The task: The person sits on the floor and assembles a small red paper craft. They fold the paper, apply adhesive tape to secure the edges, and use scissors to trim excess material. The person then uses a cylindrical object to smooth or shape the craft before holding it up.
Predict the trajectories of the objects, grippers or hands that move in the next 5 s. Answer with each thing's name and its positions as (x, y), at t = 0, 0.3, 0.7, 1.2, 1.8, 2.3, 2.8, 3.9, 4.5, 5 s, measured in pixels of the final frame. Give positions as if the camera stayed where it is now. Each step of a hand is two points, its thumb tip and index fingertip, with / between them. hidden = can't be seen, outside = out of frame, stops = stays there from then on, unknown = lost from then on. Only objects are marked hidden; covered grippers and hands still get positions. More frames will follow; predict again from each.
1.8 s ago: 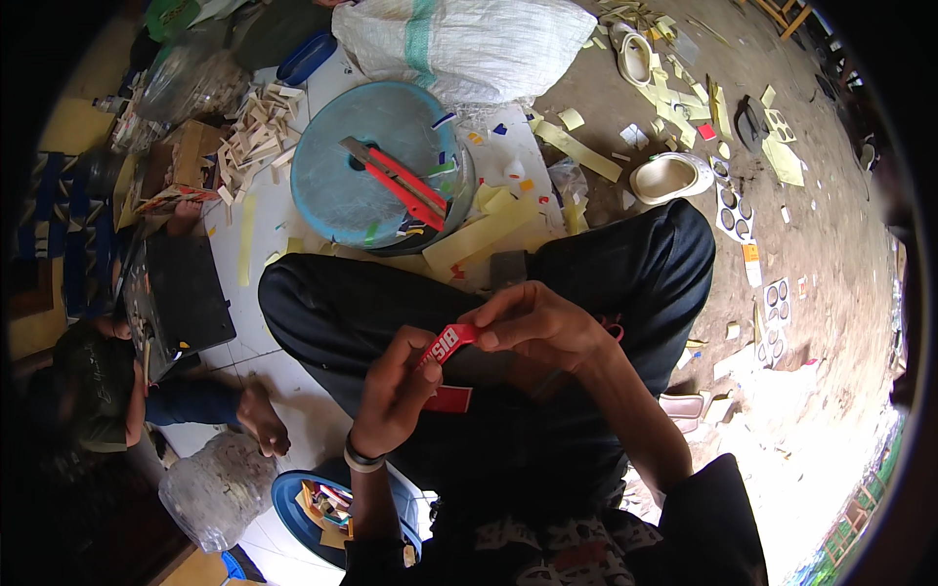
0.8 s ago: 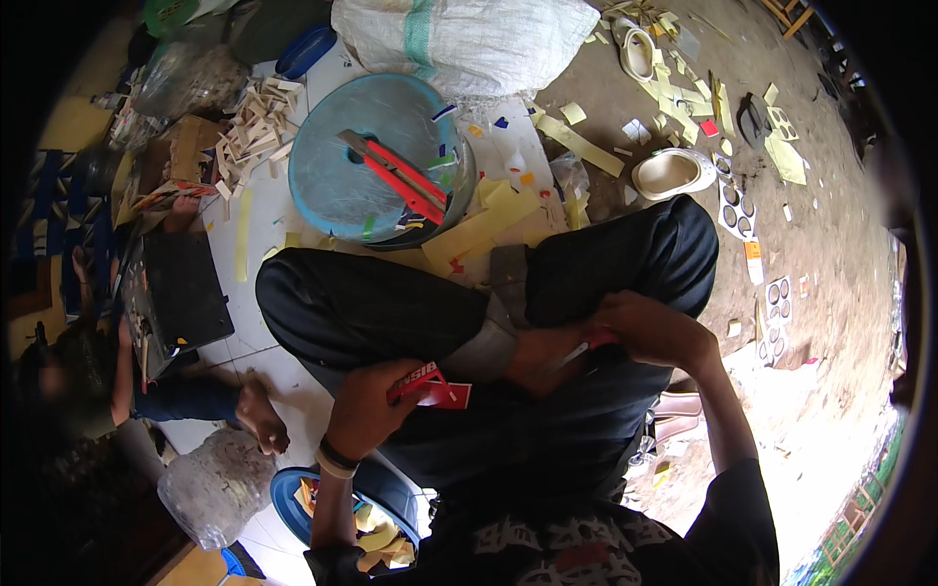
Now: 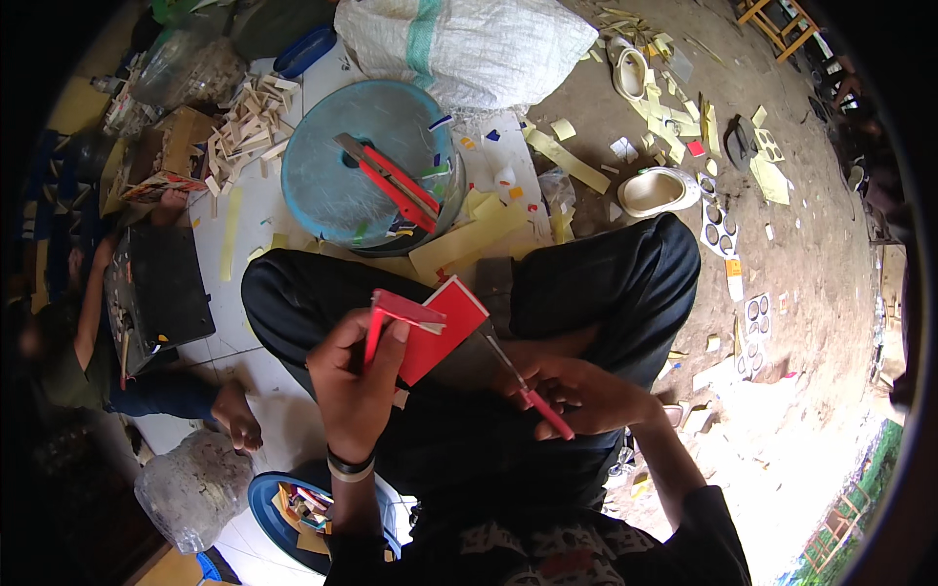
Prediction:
red U-shaped craft frame with white lettering: (384, 315) (403, 328) (403, 332) (409, 335) (402, 337) (362, 394) (342, 390) (329, 374) (352, 372) (354, 374)
pink-handled scissors: (528, 393) (502, 386) (488, 393) (485, 396) (482, 394) (414, 431) (448, 409) (520, 423) stops
red adhesive sheet strip: (437, 334) (448, 352) (449, 348) (453, 353) (450, 356) (404, 413) (367, 409) (369, 404) (395, 441) (397, 439)
small red sticker square: hidden hidden hidden hidden hidden hidden (399, 371) (402, 378) (423, 373) (423, 370)
left hand: (401, 327)/(399, 323) (415, 337)/(409, 332) (417, 339)/(410, 334) (423, 344)/(415, 337) (419, 352)/(411, 344) (375, 400)/(372, 400) (341, 398)/(338, 401) (345, 377)/(356, 374) (390, 365)/(397, 367) (393, 368)/(398, 363)
right hand: (530, 437)/(508, 385) (505, 441)/(482, 390) (493, 449)/(470, 395) (493, 455)/(472, 397) (491, 451)/(473, 400) (440, 475)/(421, 435) (488, 441)/(476, 394) (403, 375)/(404, 352) (424, 368)/(432, 353) (426, 360)/(432, 351)

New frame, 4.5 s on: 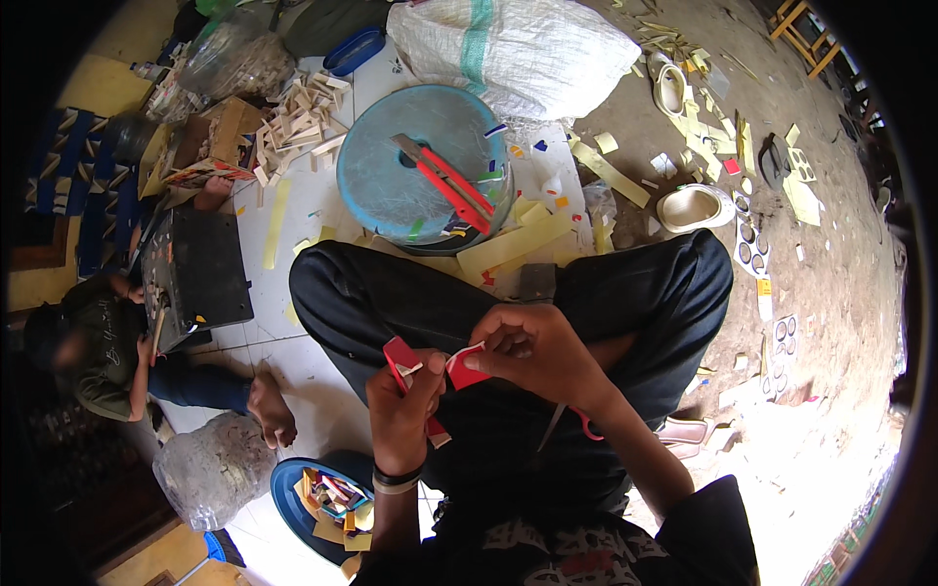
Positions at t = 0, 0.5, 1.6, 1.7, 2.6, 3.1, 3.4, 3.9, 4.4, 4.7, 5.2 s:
red U-shaped craft frame with white lettering: (399, 362) (401, 364) (421, 360) (421, 360) (411, 360) (412, 357) (420, 352) (408, 342) (449, 358) (450, 372) (455, 380)
red adhesive sheet strip: (437, 431) (438, 429) hidden hidden (443, 426) (445, 426) (446, 436) (440, 409) (462, 389) (457, 391) hidden
small red sticker square: (467, 368) (468, 365) (478, 368) (478, 368) (483, 363) (483, 364) (467, 378) (557, 302) (528, 336) (517, 355) (503, 368)
yellow backing paper square: hidden hidden hidden hidden hidden hidden hidden (464, 338) (484, 310) stops
left hand: (437, 358)/(443, 361) (440, 361)/(444, 357) (454, 364)/(448, 356) (454, 364)/(449, 356) (454, 362)/(449, 352) (453, 362)/(451, 355) (456, 366)/(464, 361) (435, 348)/(433, 339) (453, 369)/(456, 360) (431, 391)/(452, 375) (471, 382)/(459, 380)
right hand: (469, 362)/(477, 349) (473, 354)/(479, 346) (476, 363)/(479, 352) (477, 362)/(480, 351) (486, 356)/(491, 346) (485, 358)/(487, 341) (478, 377)/(465, 354) (576, 289)/(574, 280) (550, 317)/(556, 272) (538, 327)/(542, 287) (522, 347)/(534, 304)

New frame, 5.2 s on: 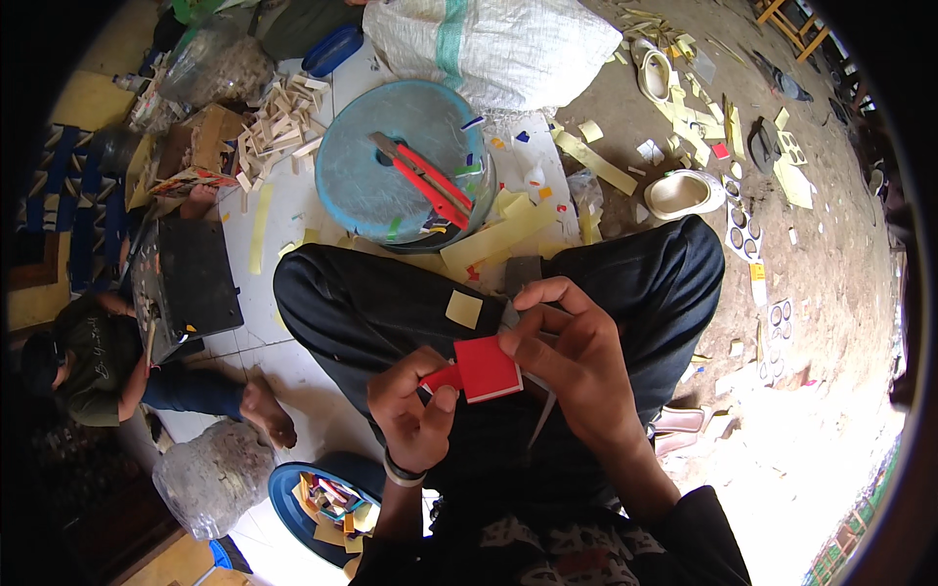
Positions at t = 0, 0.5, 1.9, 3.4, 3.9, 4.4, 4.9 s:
red U-shaped craft frame with white lettering: (438, 379) (437, 382) (437, 392) (447, 392) (455, 390) (469, 379) (506, 408)
red adhesive sheet strip: hidden hidden hidden (449, 350) (421, 372) (393, 395) (393, 395)
small red sticker square: (487, 366) (481, 375) (477, 382) (473, 387) (472, 389) (495, 366) (498, 345)
left hand: (454, 381)/(443, 379) (454, 385)/(443, 384) (466, 382)/(449, 380) (452, 387)/(441, 403) (437, 395)/(444, 387) (459, 363)/(467, 355) (469, 369)/(474, 354)
right hand: (505, 344)/(516, 300) (497, 351)/(509, 304) (490, 358)/(507, 308) (471, 415)/(468, 383) (477, 400)/(493, 357) (501, 390)/(494, 382) (511, 378)/(500, 345)

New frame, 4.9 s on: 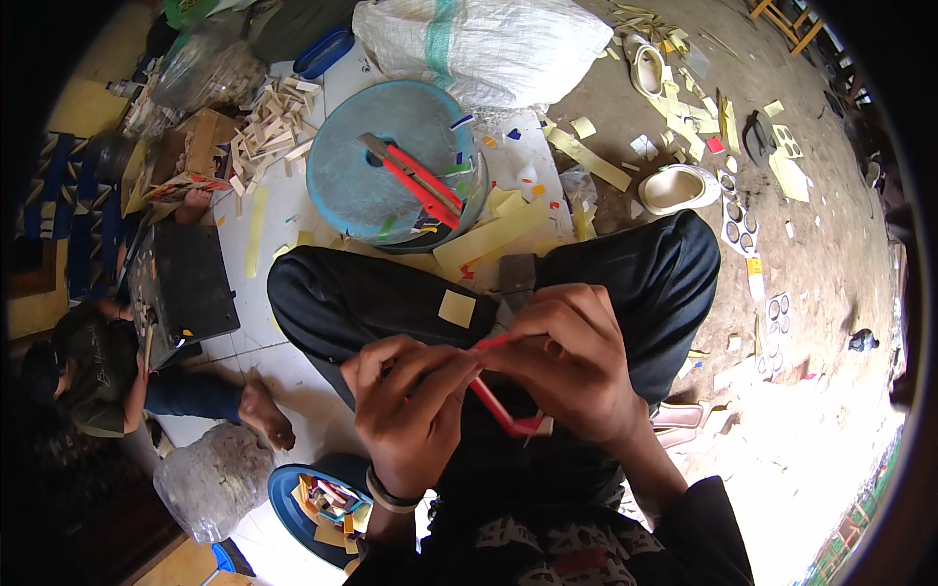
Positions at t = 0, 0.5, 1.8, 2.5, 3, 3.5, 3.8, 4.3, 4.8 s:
red U-shaped craft frame with white lettering: (498, 407) (468, 373) (524, 329) (523, 329) (533, 329) (552, 331) (550, 328) (561, 345) (554, 357)
small red sticker square: (490, 344) (414, 302) (481, 364) (475, 363) (483, 368) (508, 374) (507, 365) (520, 393) (515, 416)
left hand: (461, 369)/(466, 354) (413, 334)/(406, 324) (479, 379)/(474, 352) (450, 351)/(468, 346) (469, 360)/(467, 350) (493, 373)/(479, 368) (482, 355)/(474, 357) (498, 385)/(498, 385) (480, 407)/(489, 407)
right hand: (503, 378)/(490, 344) (464, 402)/(461, 360) (521, 329)/(493, 329) (519, 330)/(494, 333) (522, 328)/(504, 332) (550, 308)/(524, 322) (550, 317)/(522, 338) (578, 336)/(542, 365) (576, 349)/(533, 375)

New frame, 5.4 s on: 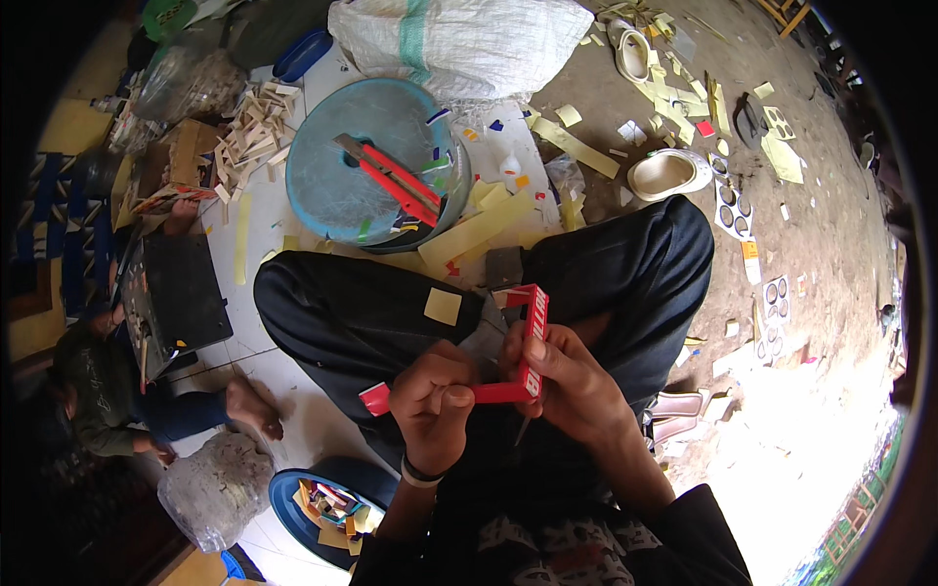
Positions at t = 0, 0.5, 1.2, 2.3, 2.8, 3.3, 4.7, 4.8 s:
red U-shaped craft frame with white lettering: (535, 344) (533, 350) (540, 329) (531, 339) (534, 329) (530, 329) (497, 333) (494, 336)
small red sticker square: (494, 393) (491, 404) (509, 378) (493, 363) (513, 351) (498, 351) (463, 375) (465, 382)
left hand: (469, 393)/(466, 387) (465, 413)/(463, 402) (512, 391)/(489, 377) (459, 366)/(444, 359) (528, 367)/(514, 334) (476, 371)/(466, 341) (436, 372)/(443, 360) (446, 377)/(448, 363)
right hand: (536, 335)/(505, 354) (539, 339)/(503, 363) (539, 316)/(509, 348) (542, 306)/(520, 334) (546, 303)/(524, 326) (539, 304)/(523, 313) (470, 371)/(472, 364) (470, 377)/(473, 361)

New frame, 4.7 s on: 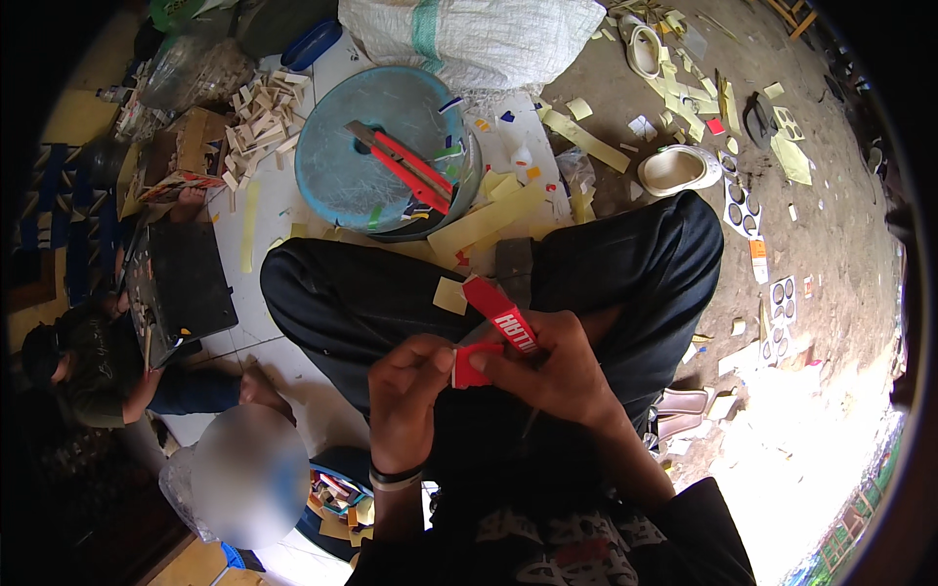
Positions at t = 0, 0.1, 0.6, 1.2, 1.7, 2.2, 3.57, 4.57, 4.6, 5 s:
red U-shaped craft frame with white lettering: (507, 322) (505, 326) (504, 333) (522, 331) (530, 325) (526, 322) (563, 325) (546, 346) (547, 348) (549, 356)
small red sticker square: (472, 365) (474, 371) (482, 368) (500, 369) (503, 364) (500, 365) (484, 342) (490, 341) (492, 343) (502, 346)
left hand: (446, 361)/(452, 348) (455, 366)/(458, 352) (460, 360)/(464, 348) (476, 369)/(476, 350) (471, 363)/(478, 347) (473, 368)/(476, 355) (478, 350)/(473, 321) (472, 346)/(466, 333) (474, 348)/(467, 336) (484, 356)/(481, 345)
right hand: (480, 361)/(481, 353) (480, 367)/(483, 350) (492, 370)/(496, 344) (509, 370)/(506, 342) (515, 366)/(512, 340) (512, 362)/(510, 329) (524, 352)/(530, 336) (518, 375)/(515, 343) stops

